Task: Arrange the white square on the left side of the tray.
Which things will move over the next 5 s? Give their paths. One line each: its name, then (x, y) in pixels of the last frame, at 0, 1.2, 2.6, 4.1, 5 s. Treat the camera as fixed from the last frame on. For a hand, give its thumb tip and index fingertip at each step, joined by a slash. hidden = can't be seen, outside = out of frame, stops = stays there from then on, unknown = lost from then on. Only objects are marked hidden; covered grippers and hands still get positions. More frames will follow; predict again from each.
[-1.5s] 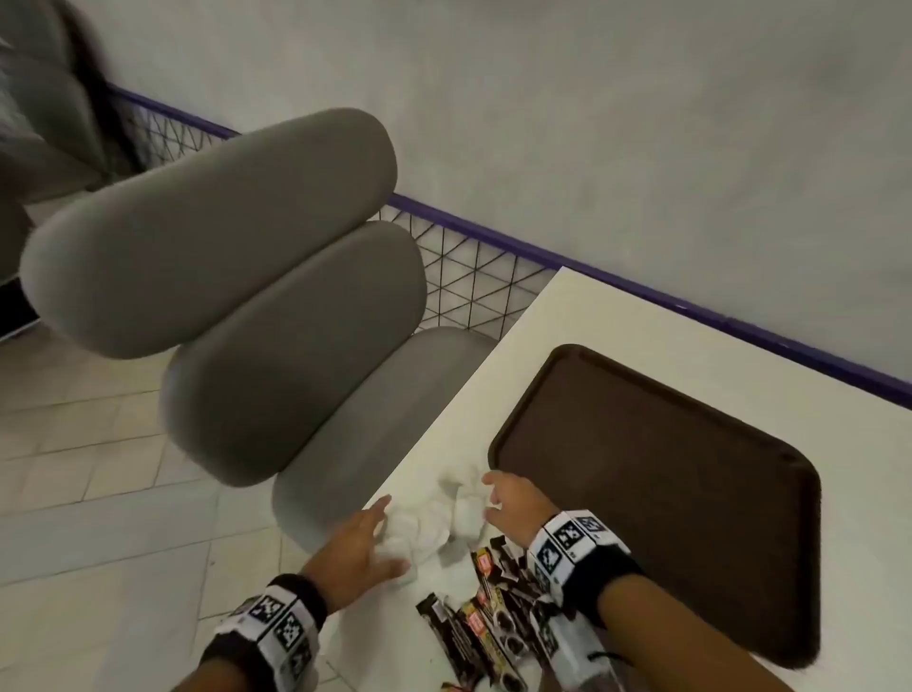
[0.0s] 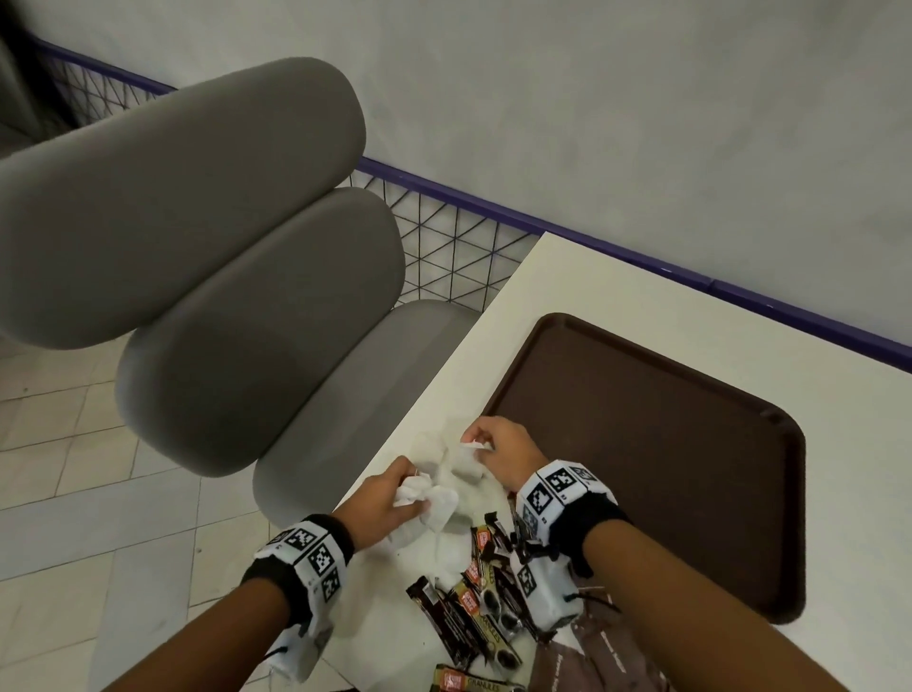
bunch of white square packets: (425, 499) (458, 446) (455, 361) (472, 370) (458, 360)
white square packet: hidden hidden hidden (528, 339) (551, 341)
left hand: (430, 503)/(414, 486) (481, 448)/(468, 419) (481, 357)/(461, 347) (495, 360)/(491, 349) (475, 351)/(471, 339)
right hand: (483, 450)/(463, 444) (493, 419)/(502, 393) (580, 337)/(567, 327) (534, 359)/(535, 344) (562, 353)/(556, 343)

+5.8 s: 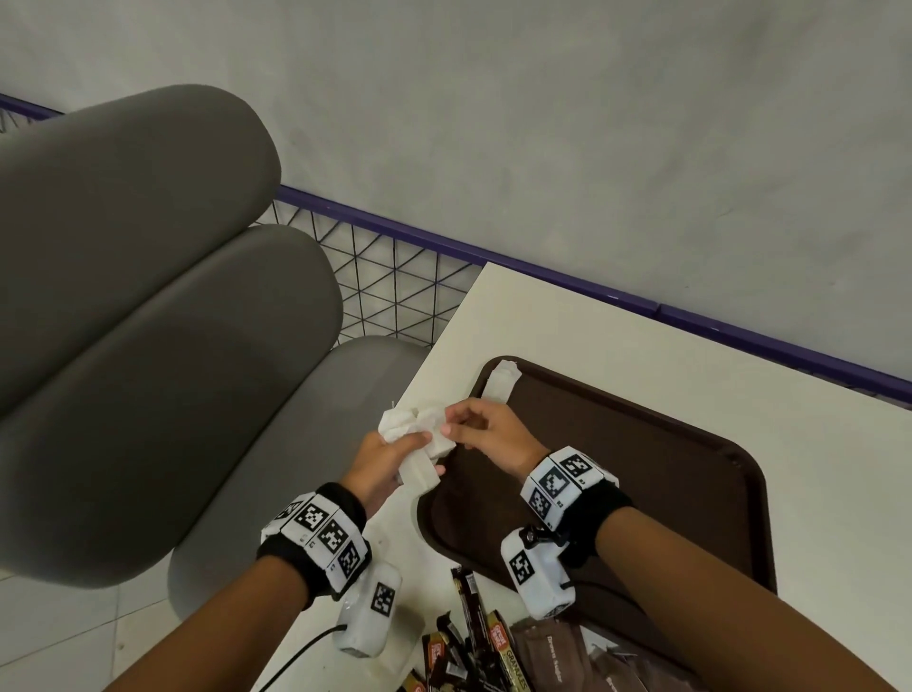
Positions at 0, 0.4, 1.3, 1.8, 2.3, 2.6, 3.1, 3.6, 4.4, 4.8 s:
bunch of white square packets: (413, 442) (411, 446) (402, 447) (412, 445) (424, 457) (422, 456) (420, 456) (423, 456) (395, 451) (410, 456)
white square packet: (436, 431) (444, 430) (495, 411) hidden hidden hidden hidden hidden hidden hidden
white square packet: hidden hidden hidden hidden (443, 432) (455, 429) (466, 417) (471, 408) (458, 410) (456, 425)
left hand: (433, 435)/(430, 416) (435, 435)/(430, 418) (418, 417)/(424, 419) (424, 416)/(433, 415) (445, 428)/(450, 421) (442, 426)/(445, 419) (440, 425)/(443, 419) (445, 429)/(443, 421) (421, 419)/(419, 419) (439, 418)/(442, 417)
right hand: (441, 425)/(440, 417) (454, 433)/(466, 422) (512, 420)/(499, 403) (466, 405)/(460, 390) (454, 418)/(454, 420) (471, 406)/(469, 407) (478, 409)/(490, 399) (481, 409)/(490, 395) (465, 407)/(473, 408) (473, 413)/(481, 406)

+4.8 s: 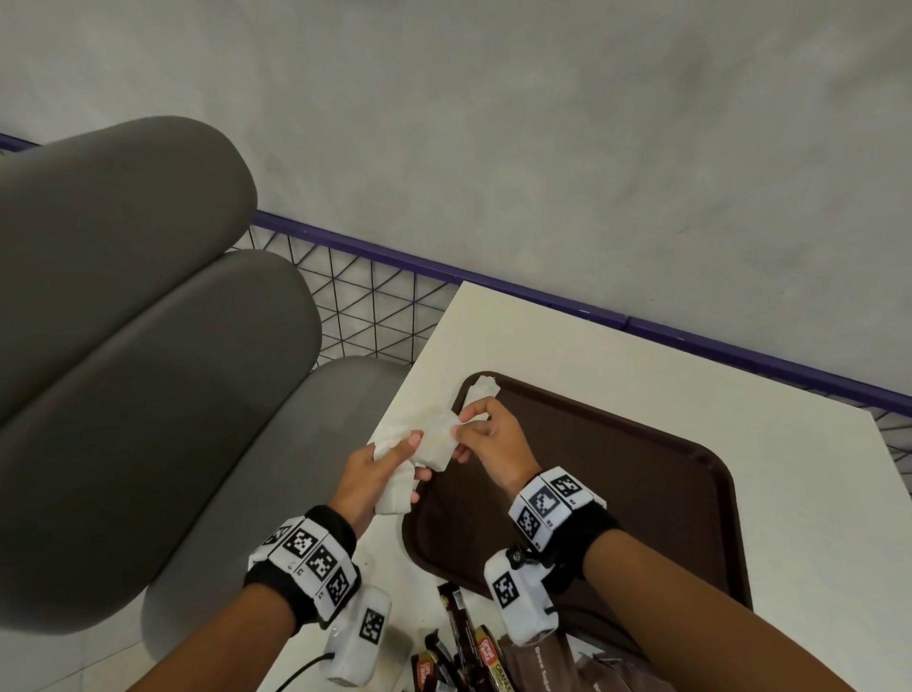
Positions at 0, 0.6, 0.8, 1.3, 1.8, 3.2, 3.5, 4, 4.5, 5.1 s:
bunch of white square packets: (393, 474) (411, 472) (400, 469) (371, 468) (396, 481) (390, 485) (369, 478) (371, 481) (380, 482) (379, 501)
white square packet: (437, 441) (450, 444) (468, 435) (463, 435) (459, 438) hidden hidden hidden hidden hidden
white square packet: hidden hidden hidden hidden hidden (473, 424) (460, 446) (459, 448) hidden hidden
white square packet: hidden hidden hidden hidden hidden hidden hidden hidden (402, 448) (423, 447)
left hand: (421, 435)/(424, 434) (439, 445)/(436, 451) (423, 435)/(424, 443) (379, 443)/(396, 440) (413, 442)/(429, 448) (410, 451)/(413, 447) (389, 445)/(393, 441) (390, 451)/(393, 446) (403, 452)/(392, 425) (407, 452)/(410, 459)
right hand: (454, 428)/(461, 421) (456, 451)/(462, 441) (481, 438)/(475, 424) (482, 435)/(469, 421) (441, 415)/(432, 406) (483, 425)/(485, 414) (470, 452)/(461, 438) (468, 453)/(462, 439) (444, 430)/(437, 446) (442, 449)/(439, 441)

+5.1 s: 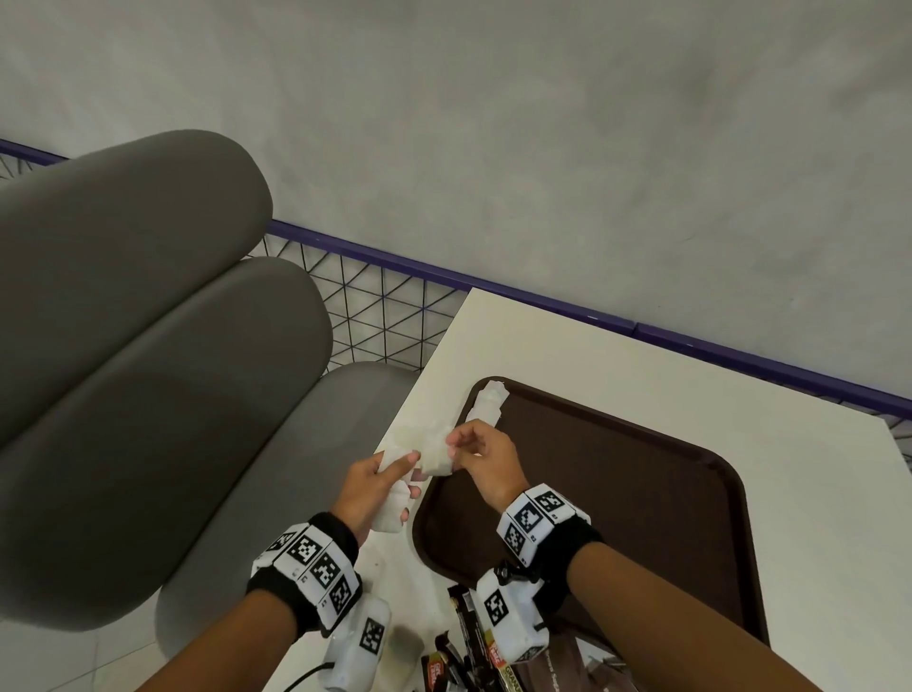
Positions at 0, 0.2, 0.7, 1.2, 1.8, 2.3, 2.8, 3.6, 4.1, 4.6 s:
bunch of white square packets: (390, 502) (382, 505) (368, 498) (377, 484) (401, 478) (410, 478) hidden hidden hidden hidden
white square packet: (433, 449) (473, 451) (463, 463) (463, 462) hidden hidden hidden hidden hidden hidden
white square packet: hidden hidden hidden hidden hidden (424, 473) (470, 459) (458, 482) hidden hidden
white square packet: hidden hidden hidden hidden hidden hidden (387, 473) (393, 472) (416, 464) (453, 476)
left hand: (418, 454)/(421, 461) (401, 449)/(412, 462) (393, 453)/(391, 469) (382, 492)/(399, 468) (414, 450)/(426, 451) (422, 476)/(432, 459) (391, 464)/(415, 460) (398, 470)/(397, 456) (414, 460)/(410, 454) (412, 472)/(410, 463)
right hand: (453, 452)/(449, 444) (491, 456)/(483, 445) (473, 471)/(468, 456) (475, 465)/(472, 449) (408, 466)/(410, 458) (425, 466)/(437, 462) (497, 464)/(488, 451) (463, 475)/(460, 455) (430, 470)/(429, 463) (463, 488)/(456, 471)

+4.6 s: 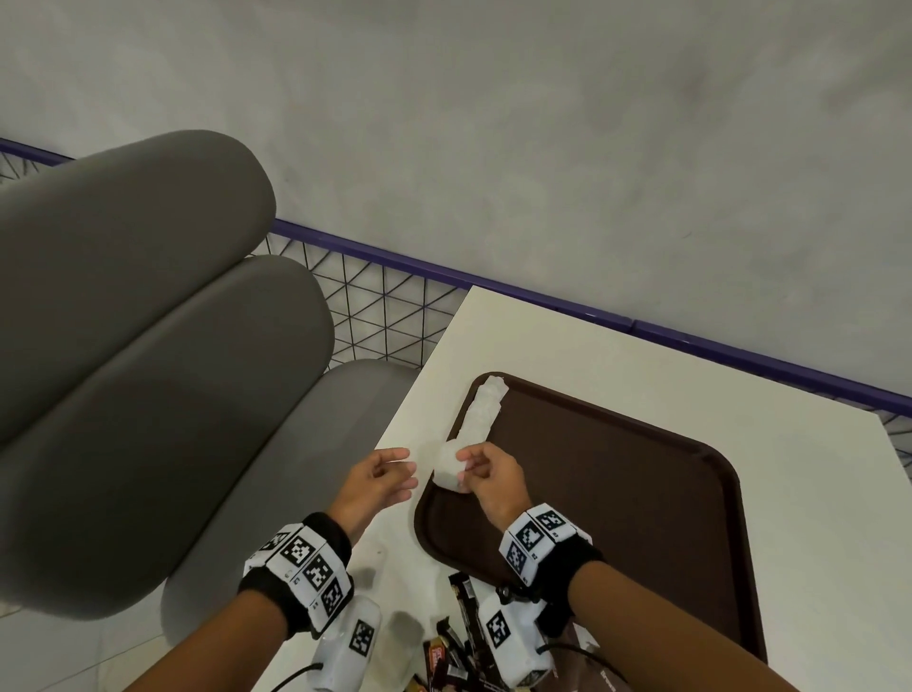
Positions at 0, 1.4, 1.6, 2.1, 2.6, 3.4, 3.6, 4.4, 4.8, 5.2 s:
white square packet: (453, 467) (453, 492) (453, 492) (453, 492) hidden hidden hidden hidden hidden hidden
white square packet: hidden hidden hidden (367, 604) (415, 525) (459, 490) (461, 504) (442, 511) (442, 524) hidden
white square packet: hidden hidden hidden (360, 556) (372, 513) (411, 505) (382, 506) (390, 507) (416, 498) (431, 499)
left hand: (413, 463)/(412, 454) (362, 548)/(360, 507) (366, 553)/(358, 516) (360, 553)/(357, 548) (366, 500)/(368, 498) (410, 493)/(410, 486) (376, 491)/(378, 484) (386, 498)/(388, 492) (409, 489)/(411, 478) (420, 500)/(417, 471)
right hand: (463, 479)/(457, 462) (392, 635)/(369, 633) (405, 666)/(369, 652) (395, 626)/(378, 618) (408, 516)/(413, 508) (471, 492)/(470, 475) (474, 507)/(469, 488) (458, 508)/(461, 492) (439, 512)/(426, 501) (447, 515)/(440, 497)

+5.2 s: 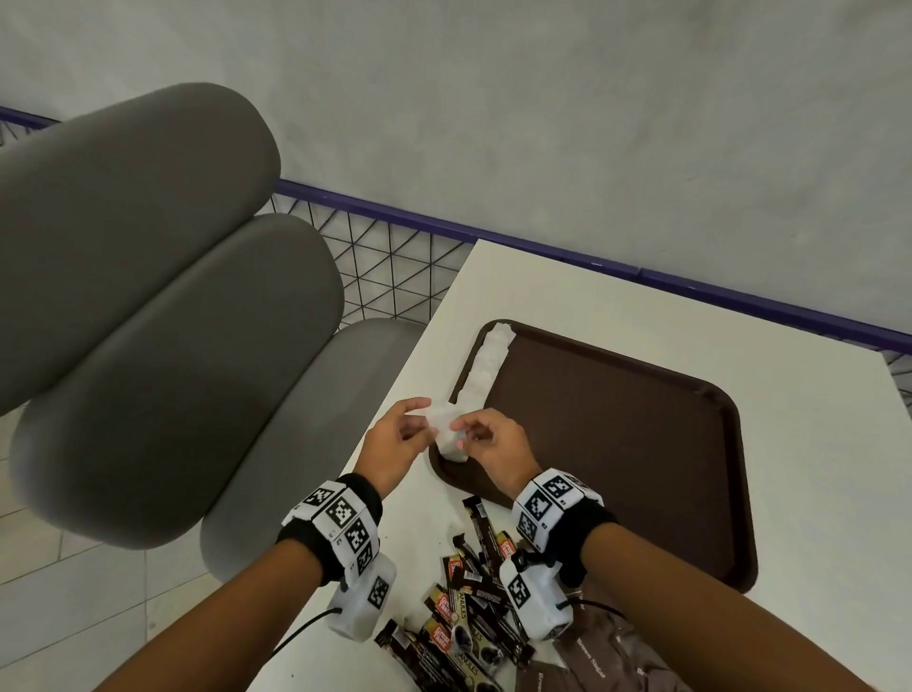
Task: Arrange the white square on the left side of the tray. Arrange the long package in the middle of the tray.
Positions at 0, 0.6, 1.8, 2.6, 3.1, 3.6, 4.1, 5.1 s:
white square packet: (445, 425) (453, 453) (456, 464) stops
bunch of long dark sachets: (462, 611) (462, 611) (445, 620) (443, 599) (435, 584) (453, 609) (444, 587) (421, 538)
long gold and black sachet: outside outside outside (441, 666) (413, 678) (389, 682) (410, 640) hidden
left hand: (434, 430)/(431, 403) (393, 455)/(394, 429) (411, 689)/(434, 595) (415, 661)/(417, 547) (419, 613)/(415, 559) (413, 663)/(357, 653) (419, 605)/(385, 632) (399, 586)/(410, 604)
right hand: (460, 444)/(452, 428) (462, 464)/(459, 454) (447, 665)/(458, 528) (459, 682)/(464, 527) (424, 667)/(445, 530) (443, 545)/(437, 503) (433, 638)/(469, 520) (440, 567)/(439, 526)

